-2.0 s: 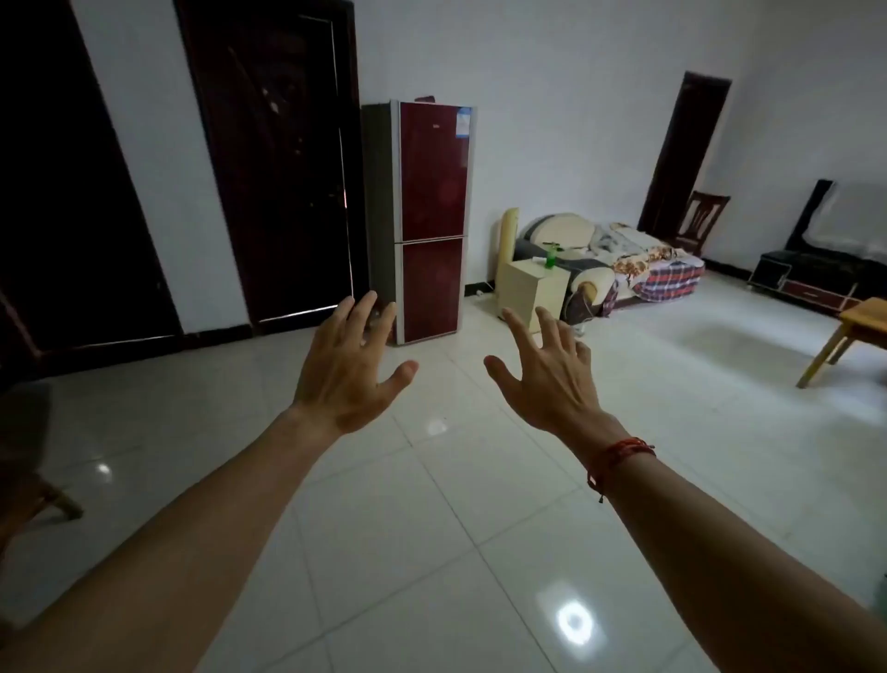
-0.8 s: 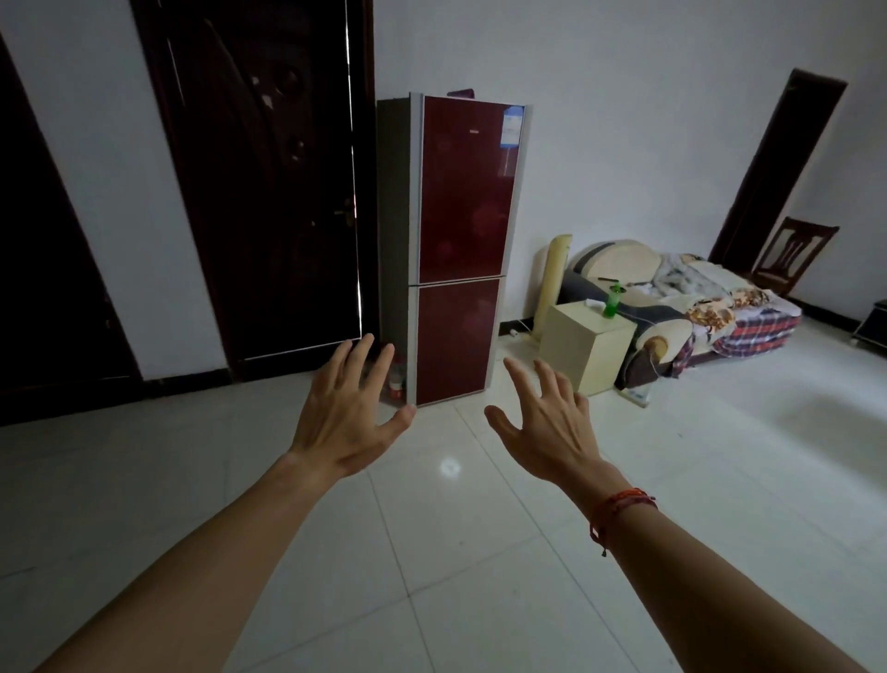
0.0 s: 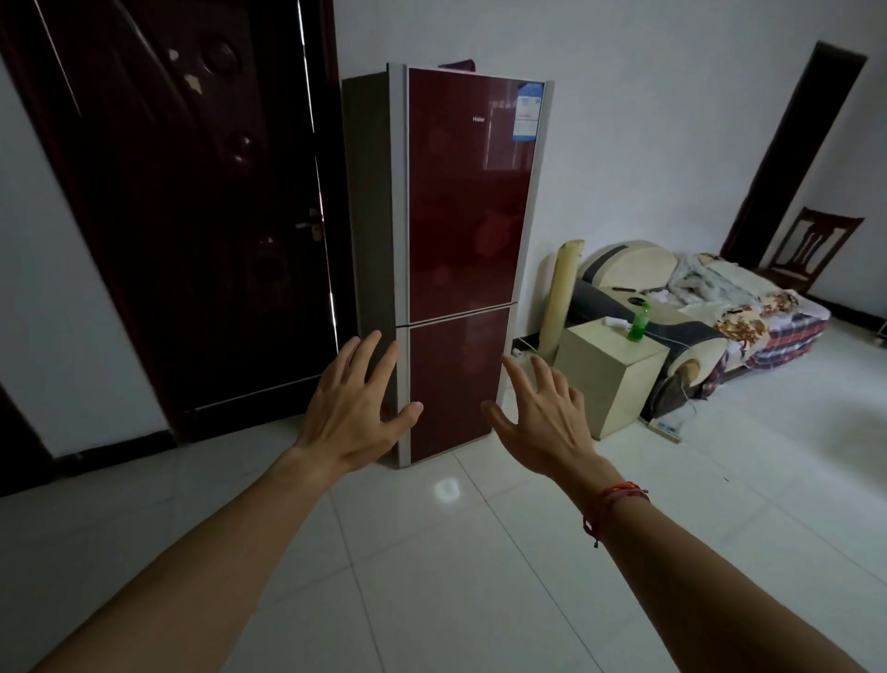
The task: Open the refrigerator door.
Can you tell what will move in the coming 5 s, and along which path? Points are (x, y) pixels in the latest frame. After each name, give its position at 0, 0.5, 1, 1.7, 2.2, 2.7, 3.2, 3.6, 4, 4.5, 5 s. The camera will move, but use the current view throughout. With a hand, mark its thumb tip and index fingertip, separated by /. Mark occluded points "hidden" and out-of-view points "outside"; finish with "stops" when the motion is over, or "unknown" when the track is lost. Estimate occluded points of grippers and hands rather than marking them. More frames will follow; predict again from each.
red upper refrigerator door: (468, 198) (468, 198) (468, 198) (468, 198) (468, 198) (471, 188) (473, 186) (488, 191) (509, 191) (541, 210) (562, 206)
left hand: (417, 401)/(393, 341) (427, 290)/(405, 260) (408, 252)/(392, 230) (395, 225)/(383, 205) (398, 184)/(384, 173) (394, 177)/(387, 175) (397, 180)/(393, 178) (432, 198)/(430, 192) (474, 209)/(475, 199) (498, 252)/(502, 260) (522, 233)/(527, 212)
right hand: (482, 400)/(505, 351) (470, 298)/(482, 271) (444, 257)/(457, 237) (422, 231)/(435, 211) (405, 224)/(429, 203) (393, 227)/(420, 205) (397, 231)/(423, 207) (419, 234)/(454, 213) (462, 236)/(489, 217) (531, 243)/(549, 225) (586, 245)/(605, 232)

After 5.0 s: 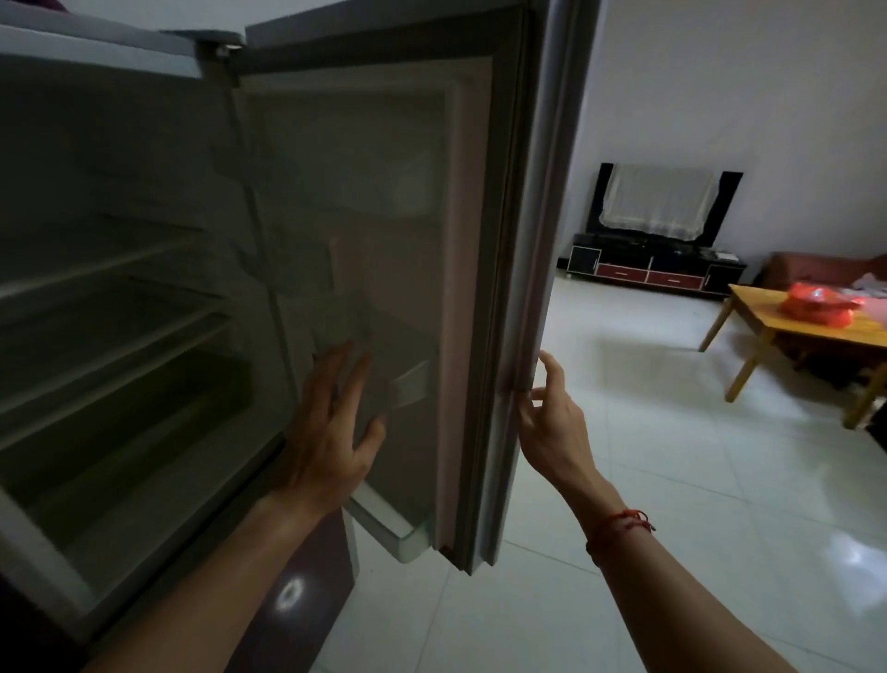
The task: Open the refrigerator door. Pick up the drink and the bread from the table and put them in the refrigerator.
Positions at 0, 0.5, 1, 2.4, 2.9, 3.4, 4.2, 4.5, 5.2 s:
red upper refrigerator door: (388, 284) (396, 269) (402, 255) (397, 247) (434, 260) stops
left hand: (380, 414)/(367, 355) (441, 388)/(440, 349) (479, 353)/(485, 318) (489, 325)/(478, 290) (372, 351)/(341, 309) (153, 431)/(110, 374) (226, 393)/(186, 329) (312, 377)/(287, 314) (674, 489)/(649, 404)
right hand: (517, 390)/(537, 351) (511, 352)/(548, 317) (533, 306)/(565, 282) (528, 270)/(550, 254) (420, 310)/(442, 265) (274, 381)/(295, 309) (335, 361)/(353, 293) (410, 364)/(436, 301) (840, 545)/(884, 473)

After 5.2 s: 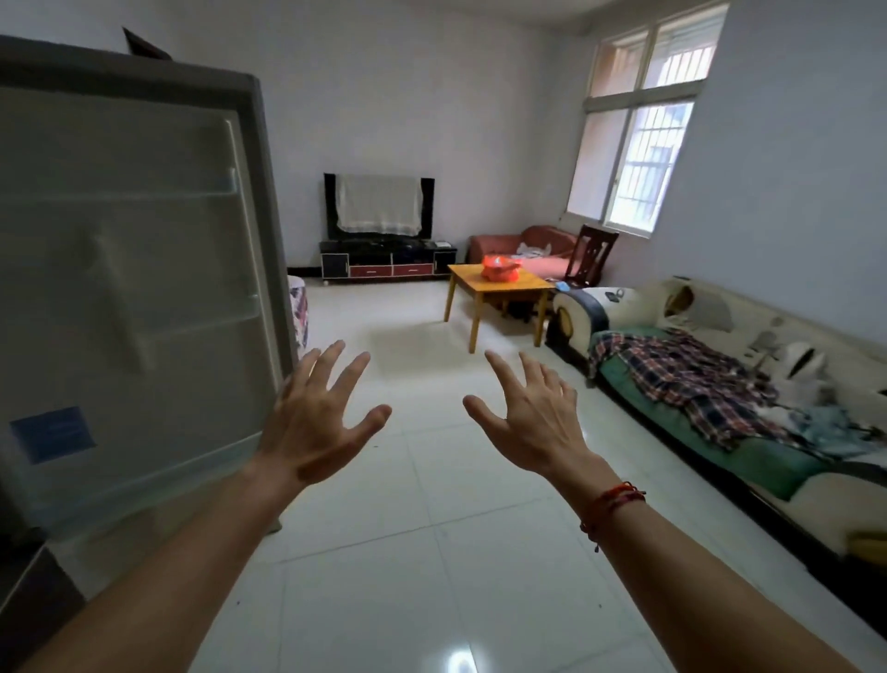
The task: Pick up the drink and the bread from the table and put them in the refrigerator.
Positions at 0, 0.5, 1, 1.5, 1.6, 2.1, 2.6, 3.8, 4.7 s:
left hand: (385, 403)/(364, 355) (495, 377)/(470, 342) (543, 351)/(522, 325) (533, 305)/(519, 292) (538, 296)/(525, 284) (557, 279)/(546, 271) (554, 260)/(543, 255) (527, 235)/(519, 234) (507, 235)/(501, 235)
right hand: (471, 395)/(490, 349) (564, 382)/(580, 344) (589, 349)/(600, 324) (568, 308)/(578, 292) (570, 302)/(580, 288) (580, 285)/(587, 275) (575, 265)/(579, 258) (541, 242)/(543, 239) (517, 241)/(518, 238)

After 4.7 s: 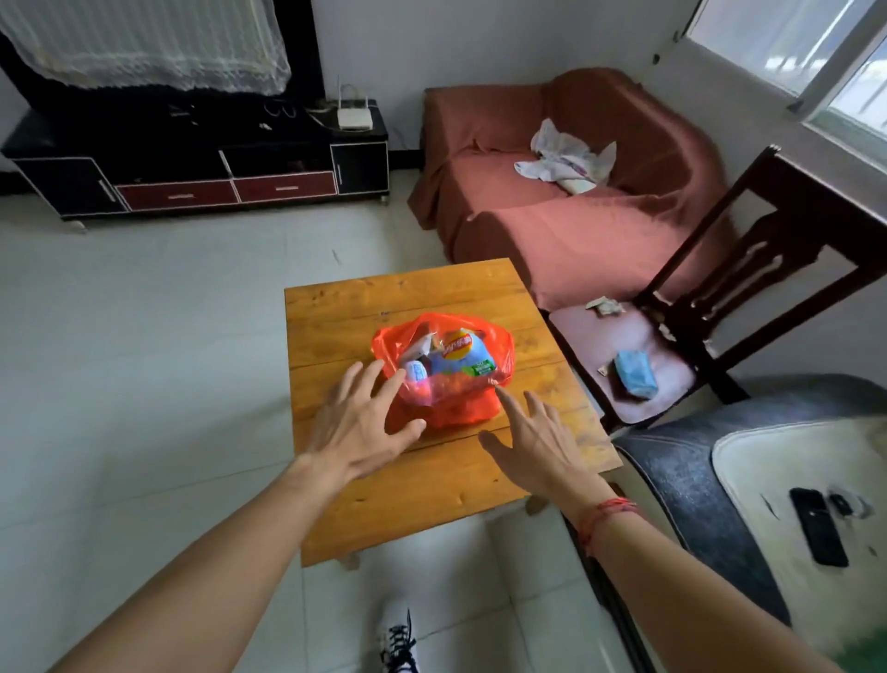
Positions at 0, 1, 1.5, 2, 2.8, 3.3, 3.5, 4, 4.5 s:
purple and blue drink can: (417, 379) (417, 379) (418, 368) (418, 375) (426, 351) (419, 236) (404, 164) outside outside
packaged brown bread: (420, 348) (420, 348) (420, 348) (418, 351) (449, 297) (493, 184) (509, 123) outside outside
left hand: (423, 417)/(400, 364) (433, 340)/(424, 325) (427, 367)/(421, 368) (435, 379)/(404, 376) (439, 354)/(415, 338) (438, 244)/(415, 216) (428, 175)/(399, 132) outside outside
right hand: (482, 430)/(499, 379) (454, 335)/(463, 312) (429, 328)/(437, 338) (415, 336)/(430, 340) (461, 306)/(471, 298) (515, 205)/(518, 174) (531, 148)/(540, 106) (589, 30)/outside (593, 5)/outside

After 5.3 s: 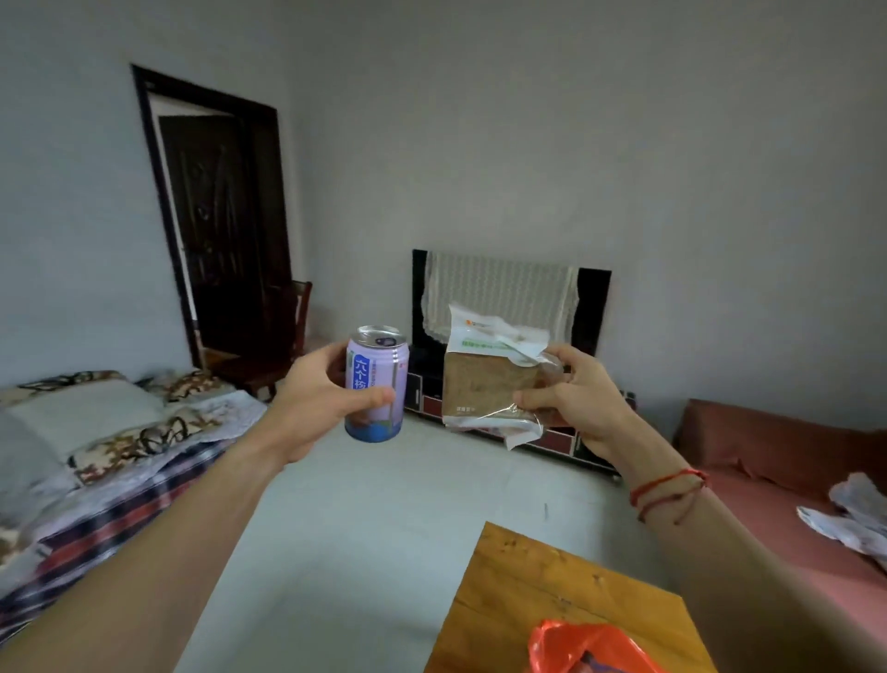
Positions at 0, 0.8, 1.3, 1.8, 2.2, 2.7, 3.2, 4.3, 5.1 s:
purple and blue drink can: (377, 384) outside hidden hidden hidden hidden hidden hidden hidden
packaged brown bread: (495, 377) outside outside hidden hidden hidden hidden hidden hidden
left hand: (388, 395)/(383, 357) outside unknown
right hand: (516, 410)/(520, 363) (60, 461)/(46, 406) outside unknown

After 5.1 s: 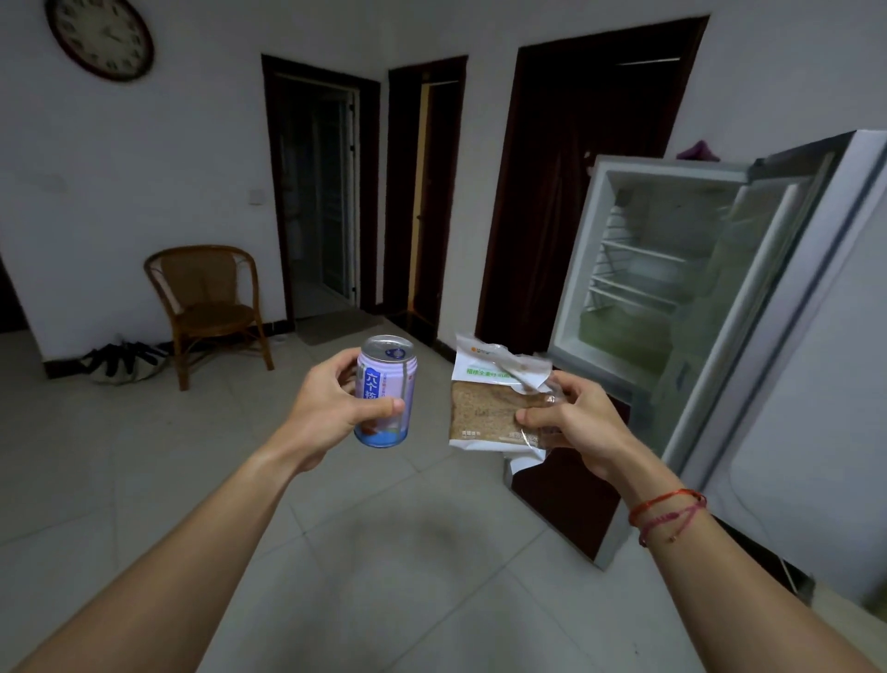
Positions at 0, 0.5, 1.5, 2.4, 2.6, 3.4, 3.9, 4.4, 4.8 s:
purple and blue drink can: (385, 391) (419, 307) (456, 252) (552, 244) (573, 241) (634, 222) (650, 223) (659, 230) (661, 233)
packaged brown bread: (500, 402) (493, 325) (498, 267) (592, 258) (612, 254) (667, 233) (686, 232) (694, 237) (695, 239)
left hand: (400, 411)/(389, 361) (428, 319)/(423, 290) (458, 258)/(460, 244) (552, 249)/(557, 237) (573, 246)/(578, 234) (638, 225)/(639, 215) (656, 225)/(655, 219) (664, 232)/(662, 225) (665, 235)/(664, 229)
right hand: (518, 423)/(516, 387) (502, 336)/(503, 315) (502, 274)/(509, 270) (593, 263)/(600, 255) (613, 259)/(622, 252) (667, 237)/(680, 227) (688, 234)/(705, 224) (699, 243)/(701, 237) (696, 246)/(701, 240)

